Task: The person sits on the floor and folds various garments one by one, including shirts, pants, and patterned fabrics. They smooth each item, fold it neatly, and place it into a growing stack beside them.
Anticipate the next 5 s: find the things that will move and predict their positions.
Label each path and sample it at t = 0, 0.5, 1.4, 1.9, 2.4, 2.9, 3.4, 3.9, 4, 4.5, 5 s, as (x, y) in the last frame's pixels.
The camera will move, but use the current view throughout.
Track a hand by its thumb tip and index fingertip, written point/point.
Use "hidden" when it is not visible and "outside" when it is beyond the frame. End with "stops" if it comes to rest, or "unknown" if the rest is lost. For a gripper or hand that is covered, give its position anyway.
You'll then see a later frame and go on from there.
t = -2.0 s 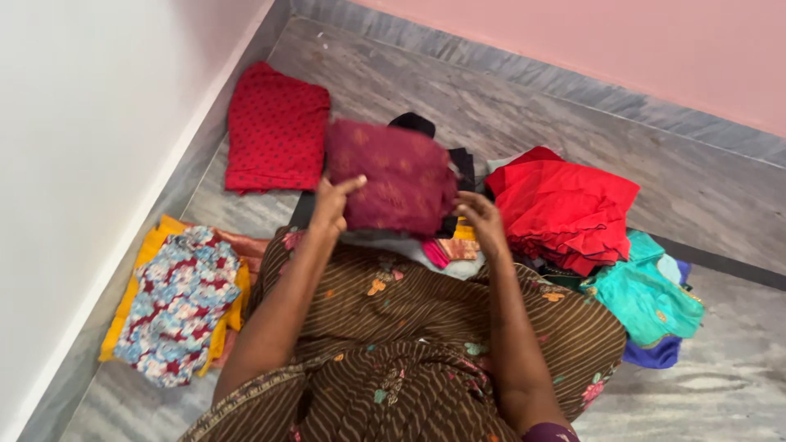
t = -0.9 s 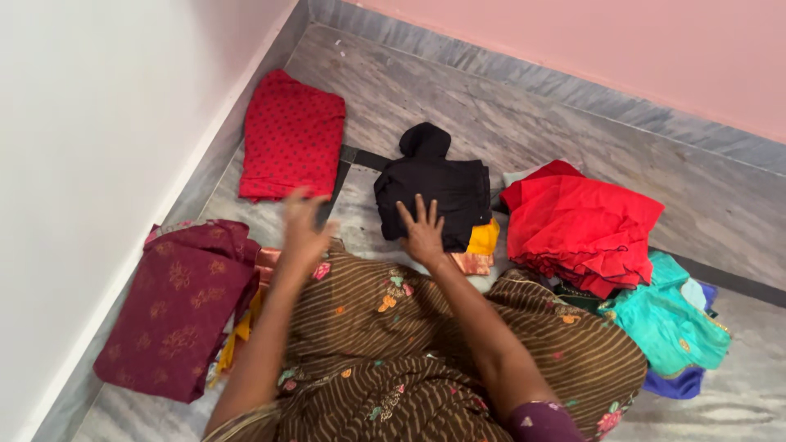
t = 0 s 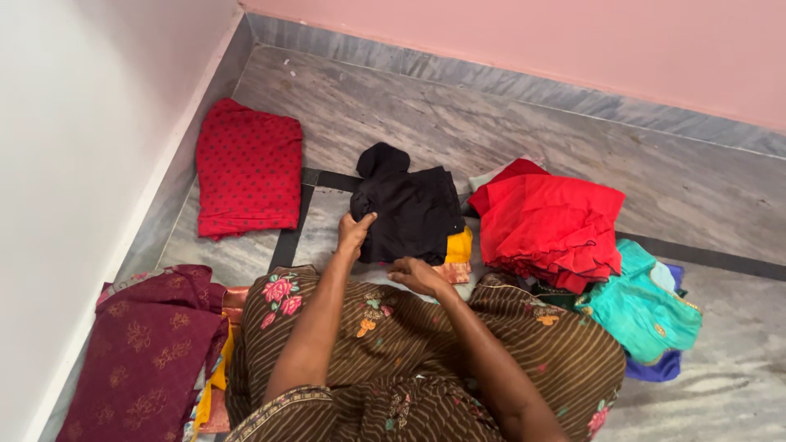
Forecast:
black garment: (408, 210) (364, 265) (109, 433) stops
pink and yellow embroidered blouse: (457, 250) (457, 250) (457, 250) (407, 237) (404, 233) (287, 229) (144, 393) (125, 400) stops
blue patterned blouse: hidden hidden hidden (428, 189) (428, 189) (428, 189) (389, 225) (398, 236) (403, 239) (400, 242) (232, 237)
left hand: (376, 215)/(372, 210) (349, 227)/(345, 202) (170, 351)/(122, 354) (382, 236)/(356, 217) (382, 236)/(366, 229) (261, 223)/(245, 213) outside (360, 247)/(345, 227) (376, 238)/(353, 214) (379, 251)/(370, 241) (216, 266)/(209, 246)
right hand: (392, 280)/(391, 274) (426, 235)/(383, 238) (405, 246)/(404, 219) (420, 267)/(421, 233) (419, 277)/(411, 251) (440, 248)/(436, 239) (424, 238)/(446, 222) (427, 254)/(449, 230) (427, 260)/(451, 235) (426, 256)/(443, 235) (444, 227)/(448, 214)

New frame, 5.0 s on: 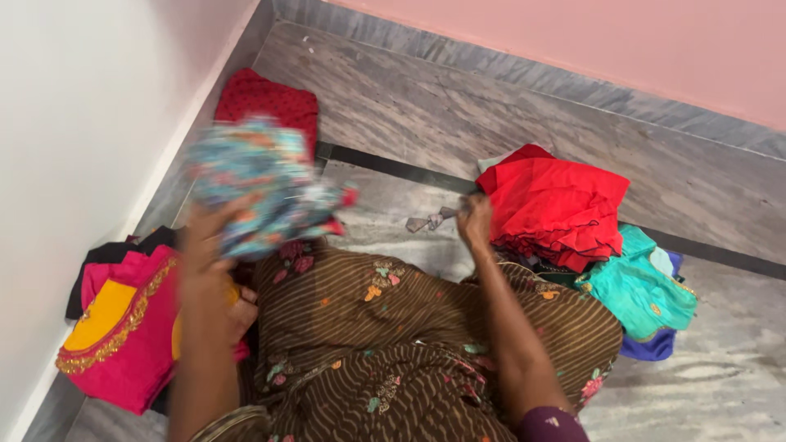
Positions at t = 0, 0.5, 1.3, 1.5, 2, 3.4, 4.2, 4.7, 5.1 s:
blue patterned blouse: (260, 188) (148, 315) (138, 304) stops
bright red folded cloth: (555, 209) (555, 209) (553, 210) (552, 209) (541, 199) (282, 150) (275, 148) stops
dark red strappy top: (526, 152) (526, 152) (526, 152) (526, 152) (526, 152) (548, 193) (414, 222) (421, 233) (382, 154)
gray denim garment: hidden hidden hidden hidden hidden (576, 181) (576, 181) (576, 181) (554, 182)
left hand: (247, 207)/(242, 189) (139, 369)/(52, 374) (390, 227)/(388, 218) (390, 237)/(389, 230) (401, 223)/(400, 228) (278, 160)/(265, 145) (390, 207)/(388, 211) (401, 219)/(398, 209) (352, 151)/(341, 129)
right hand: (458, 208)/(463, 196) (514, 226)/(547, 192) (582, 178)/(631, 175) (576, 177)/(619, 173) (515, 169)/(532, 151) (494, 199)/(501, 167) (402, 243)/(389, 232) (517, 211)/(531, 184) (538, 214)/(544, 195)

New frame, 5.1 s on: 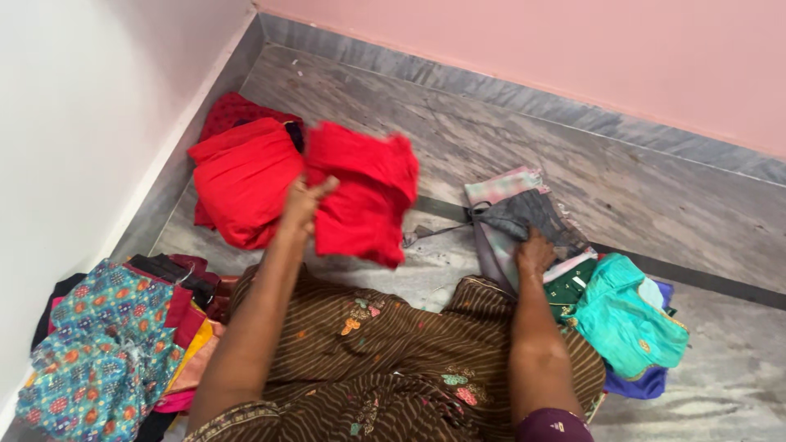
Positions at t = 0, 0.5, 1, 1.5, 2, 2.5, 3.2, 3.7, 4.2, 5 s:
dark red strappy top: (360, 193) (263, 239) (263, 239) (263, 239) (263, 239) (263, 239) (263, 239) (263, 239) hidden hidden
gray denim garment: (531, 221) (466, 199) (413, 238) (378, 243) (260, 162) (259, 169) (259, 169) (259, 169) hidden hidden
pastel plaid fringed towel: (506, 188) (506, 188) (506, 188) (506, 188) (532, 234) (492, 219) (390, 255) (388, 238) (246, 170) (258, 187)
turquoise blouse: (629, 316) (629, 316) (629, 316) (629, 316) (629, 316) (629, 316) (629, 316) (647, 327) (635, 325) (560, 252)
left hand: (334, 183)/(324, 161) (315, 209)/(311, 198) (381, 236)/(388, 231) (371, 235)/(364, 215) (239, 163)/(211, 143) (395, 241)/(389, 231) (375, 251)/(373, 238) (377, 220)/(376, 205) (219, 180)/(159, 164) (409, 282)/(406, 244)
right hand: (524, 240)/(530, 221) (492, 220)/(495, 203) (438, 232)/(430, 221) (456, 228)/(462, 220) (497, 258)/(522, 239) (470, 232)/(476, 220) (464, 232)/(466, 226) (582, 313)/(592, 288) (585, 343)/(621, 303) (597, 257)/(595, 249)

